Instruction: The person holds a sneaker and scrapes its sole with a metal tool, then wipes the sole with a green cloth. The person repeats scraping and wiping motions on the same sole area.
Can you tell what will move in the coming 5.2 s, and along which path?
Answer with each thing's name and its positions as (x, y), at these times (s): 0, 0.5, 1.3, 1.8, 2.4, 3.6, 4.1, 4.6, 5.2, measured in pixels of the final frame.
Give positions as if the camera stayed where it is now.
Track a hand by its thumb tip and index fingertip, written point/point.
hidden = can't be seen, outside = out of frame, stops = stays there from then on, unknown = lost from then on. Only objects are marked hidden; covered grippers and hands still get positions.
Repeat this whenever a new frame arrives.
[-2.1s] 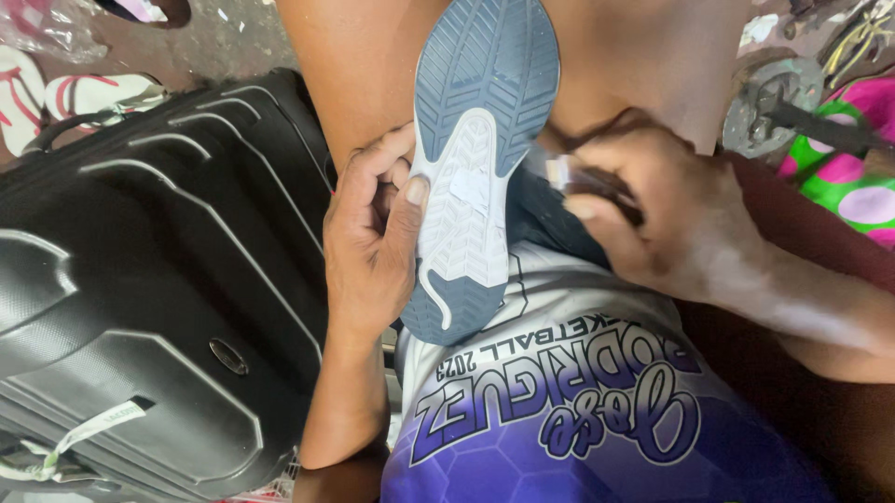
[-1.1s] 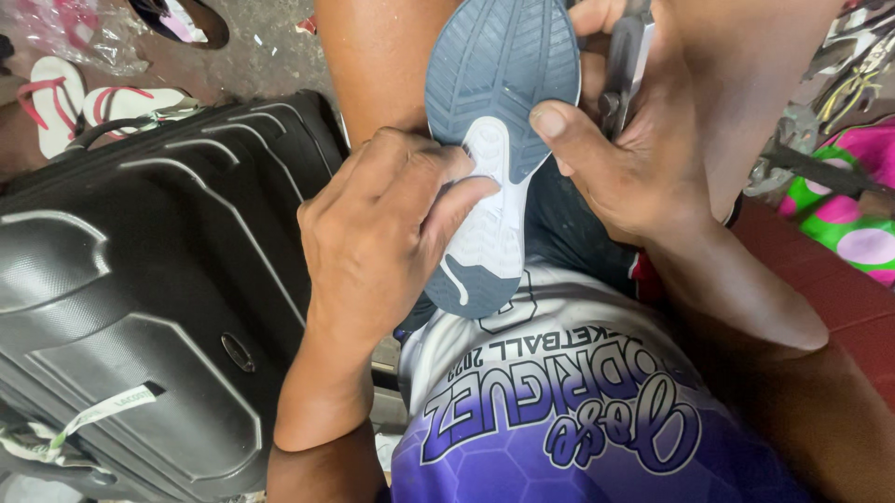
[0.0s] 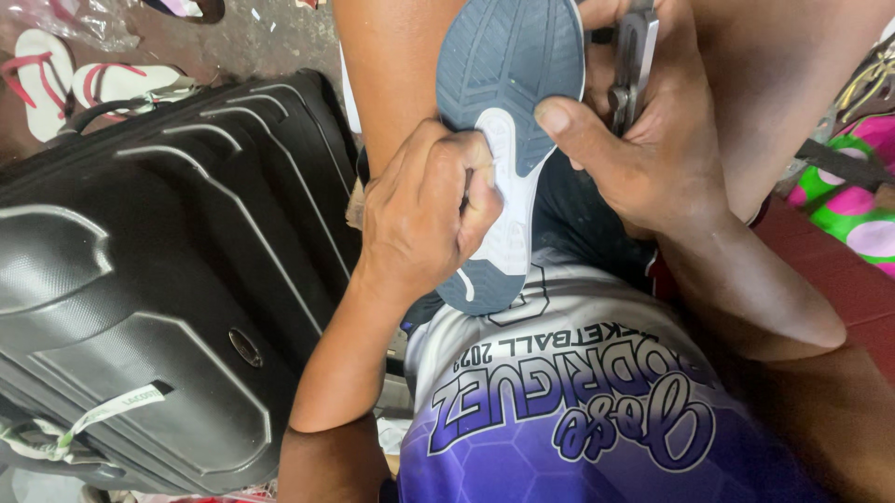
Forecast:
metal utility knife: (632, 63) (638, 59) (633, 78) (640, 76) (654, 78) (537, 180) (536, 164) stops
left hand: (487, 167)/(476, 157) (494, 187)/(484, 161) (496, 185)/(475, 197) (489, 190)/(472, 199) (502, 190)/(478, 185) (483, 170)/(471, 182) (483, 173)/(473, 180) (484, 170)/(477, 177) (486, 167)/(480, 170)
right hand: (544, 106)/(588, 26) (550, 99)/(592, 27) (548, 122)/(593, 36) (550, 134)/(603, 41) (567, 129)/(606, 49) (583, 185)/(595, 181) (583, 177)/(612, 174) (579, 181)/(599, 184) (598, 186)/(613, 180)

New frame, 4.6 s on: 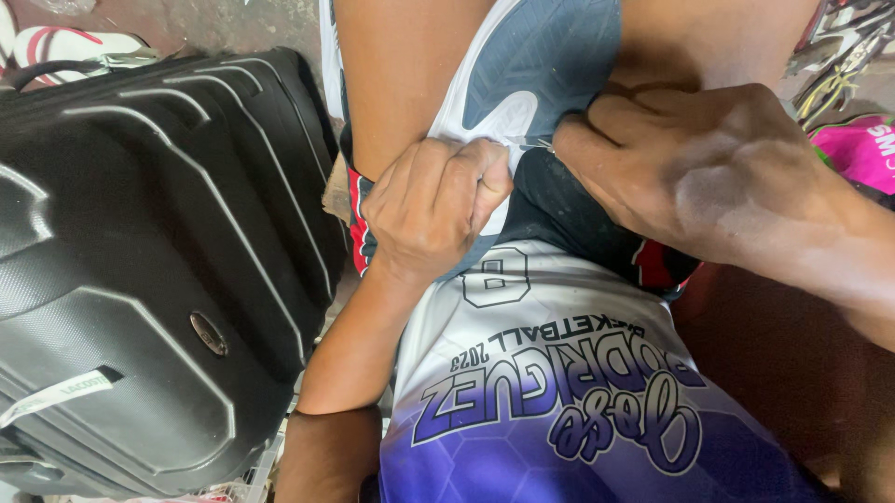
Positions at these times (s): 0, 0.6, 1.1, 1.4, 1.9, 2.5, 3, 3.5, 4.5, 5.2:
sneaker with gray and white sole: (515, 116) (513, 114) (516, 111) (517, 114) (523, 109) (525, 110) (528, 112) (517, 98) (495, 136) (463, 145)
metal utility knife: (543, 142) (538, 138) (549, 134) (660, 100) (629, 38) (623, 36) (633, 42) (602, 26) outside (608, 6)
left hand: (487, 146)/(481, 151) (489, 144)/(485, 143) (491, 146)/(485, 145) (498, 153)/(483, 148) (520, 150)/(497, 138) (504, 147)/(503, 137) (539, 152)/(513, 137) (506, 136)/(498, 120) (477, 163)/(468, 161) (385, 157)/(361, 119)
right hand: (588, 157)/(610, 159) (604, 165)/(622, 157) (596, 149)/(625, 147) (592, 131)/(625, 67) (611, 93)/(655, 42) (588, 90)/(640, 9) (613, 93)/(665, 32) (574, 76)/(625, 21) (568, 16)/outside (542, 29)/(590, 30)

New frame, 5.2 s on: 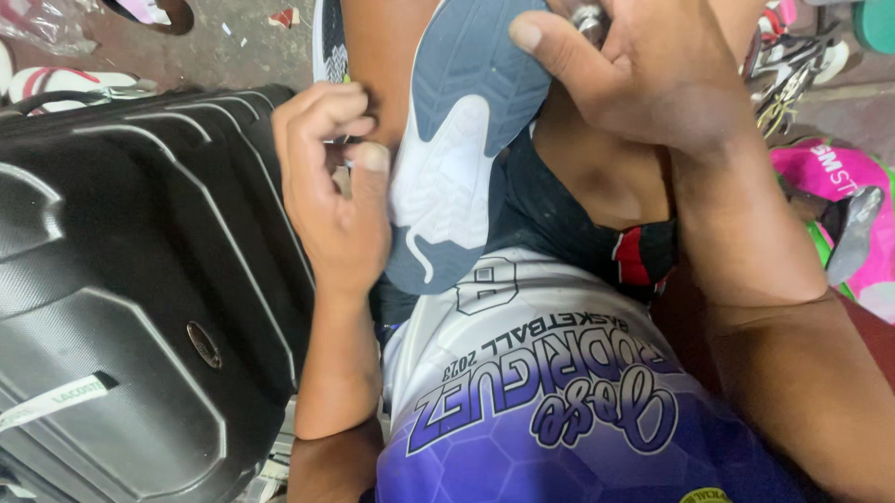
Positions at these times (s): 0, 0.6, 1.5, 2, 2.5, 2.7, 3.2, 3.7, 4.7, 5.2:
sneaker with gray and white sole: (461, 140) (405, 112) (412, 175) (407, 204) (380, 230) (366, 227) (329, 115) (331, 3) (239, 33) (401, 50)
metal utility knife: (589, 20) (542, 70) (532, 140) (512, 170) (494, 186) (482, 169) (611, 30) (651, 35) outside hidden
left hand: (393, 139)/(373, 104) (351, 69)/(364, 30) (321, 14)/outside (307, 56)/(348, 45) (226, 68)/(324, 76) (171, 81)/(287, 45) outside outside outside outside
right hand: (533, 37)/(574, 42) (470, 140)/outside (463, 185)/(471, 49) (442, 217)/(449, 90) (420, 251)/(433, 125) (409, 254)/(428, 135) (550, 27)/outside outside outside outside

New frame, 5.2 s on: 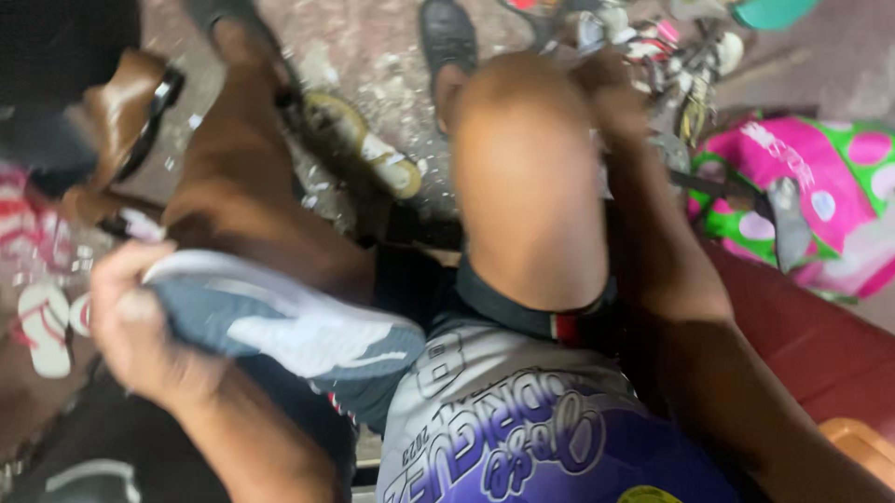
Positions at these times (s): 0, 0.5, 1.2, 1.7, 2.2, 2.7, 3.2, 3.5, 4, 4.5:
sneaker with gray and white sole: (287, 319) (257, 363) (249, 376) (249, 382) (257, 355) (294, 315) (258, 334) (273, 335) (282, 330) (306, 314)
lime green piece of material: hidden hidden (397, 213) (397, 213) (410, 197) (429, 171) (463, 126) (349, 298) (327, 310) (335, 308)
left hand: (129, 309)/(164, 262) (59, 352)/(109, 320) (88, 417)/(124, 375) (129, 393)/(160, 365) (151, 373)/(176, 350) (199, 293)/(226, 269) (207, 322)/(173, 267) (216, 326)/(189, 268) (233, 321)/(203, 268) (322, 342)/(213, 283)
right hand: (579, 51)/(577, 46) (499, 138)/(497, 131) (428, 5)/(476, 99) unknown

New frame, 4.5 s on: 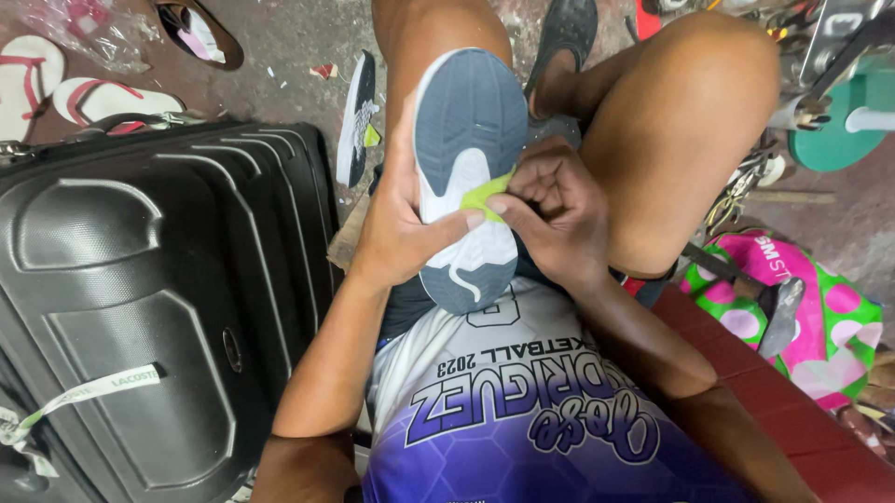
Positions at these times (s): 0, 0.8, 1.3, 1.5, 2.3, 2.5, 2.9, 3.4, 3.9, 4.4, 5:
sneaker with gray and white sole: (470, 182) (459, 194) (447, 199) (452, 200) (449, 199) (447, 201) (439, 206) (437, 204) (443, 206) (433, 202) (444, 196)
lime green piece of material: (485, 197) (475, 219) (471, 223) (475, 219) (471, 213) (470, 220) (461, 220) (461, 220) (466, 221) (467, 214) (464, 207)
left hand: (481, 213)/(422, 94) (467, 236)/(417, 111) (463, 241)/(421, 124) (467, 239)/(418, 127) (464, 225)/(422, 130) (462, 234)/(417, 140) (457, 235)/(410, 148) (456, 242)/(399, 144) (440, 249)/(393, 142) (444, 222)/(404, 125) (417, 215)/(408, 112)
right hand: (495, 203)/(521, 183) (493, 225)/(523, 178) (483, 238)/(522, 193) (490, 228)/(519, 183) (481, 216)/(500, 174) (483, 228)/(493, 177) (473, 226)/(481, 175) (471, 226)/(483, 181) (472, 227)/(485, 181) (512, 184)/(485, 167) (479, 213)/(482, 155)

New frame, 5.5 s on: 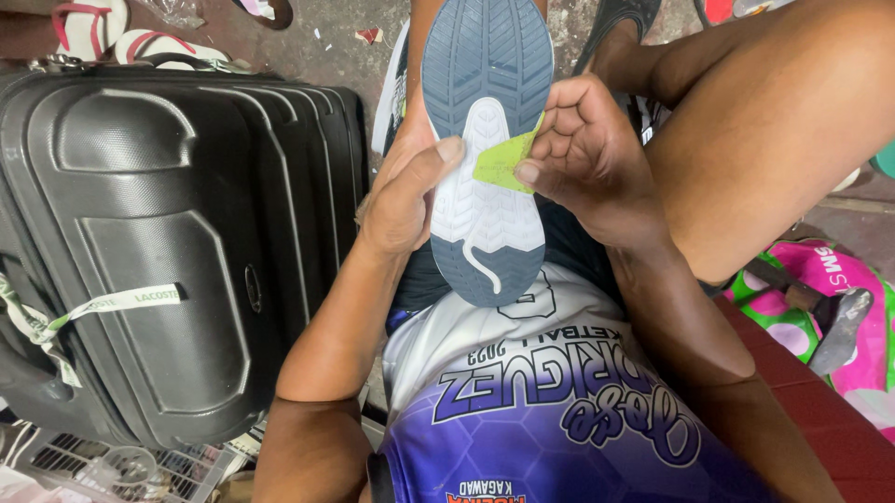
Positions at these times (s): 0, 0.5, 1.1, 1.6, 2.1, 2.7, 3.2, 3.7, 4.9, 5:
sneaker with gray and white sole: (487, 142) (532, 136) (513, 99) (509, 110) (539, 47) (579, 65) (553, 120) (545, 117) (539, 116) (538, 115)
lime green piece of material: (503, 162) (543, 175) (497, 125) (496, 133) (550, 79) (606, 73) (571, 148) stops
left hand: (459, 160)/(461, 49) (529, 169)/(584, 40) (512, 114)/(544, 64) (547, 103)/(569, 65) (554, 47)/(558, 21) (588, 62)/outside (565, 154)/(564, 60) (561, 155)/(548, 46) (558, 148)/(551, 59) (559, 142)/(547, 67)
right hand: (520, 170)/(533, 108) (593, 116)/outside (592, 124)/(594, 81) (578, 160)/(580, 129) (704, 71)/(644, 61) (608, 98)/(607, 34) (578, 172)/(570, 116) (572, 154)/(560, 95) (578, 145)/(556, 77) (578, 140)/(556, 75)

